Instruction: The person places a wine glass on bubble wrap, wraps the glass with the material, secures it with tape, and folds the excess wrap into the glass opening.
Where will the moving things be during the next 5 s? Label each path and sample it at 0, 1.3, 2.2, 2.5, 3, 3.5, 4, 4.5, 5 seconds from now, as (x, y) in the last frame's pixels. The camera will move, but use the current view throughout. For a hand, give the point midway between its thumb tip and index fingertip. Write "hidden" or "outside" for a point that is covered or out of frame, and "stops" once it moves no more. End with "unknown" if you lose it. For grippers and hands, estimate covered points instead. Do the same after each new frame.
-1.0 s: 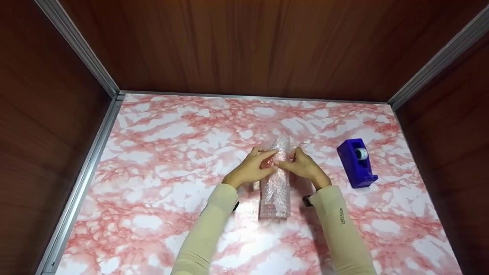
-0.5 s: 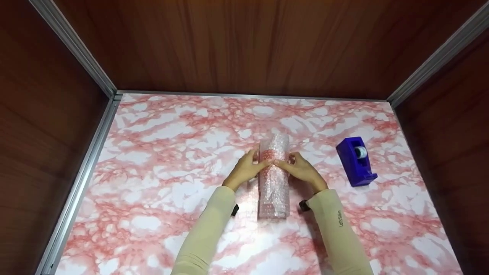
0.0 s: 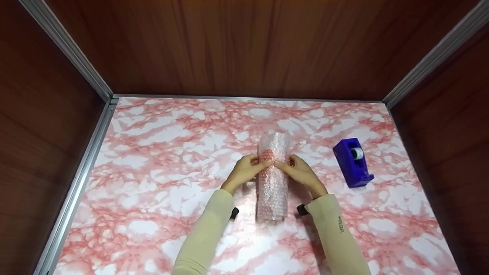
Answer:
bubble-wrapped red wine glass: (273, 176) (282, 161) (282, 163) stops
left hand: (272, 156) (276, 156) (276, 160) (279, 160) (281, 162) (283, 164) (283, 166) (282, 166) (285, 159)
right hand: (282, 157) (293, 157) (295, 163) (293, 162) (291, 163) (294, 166) (293, 163) (288, 167) (289, 168)

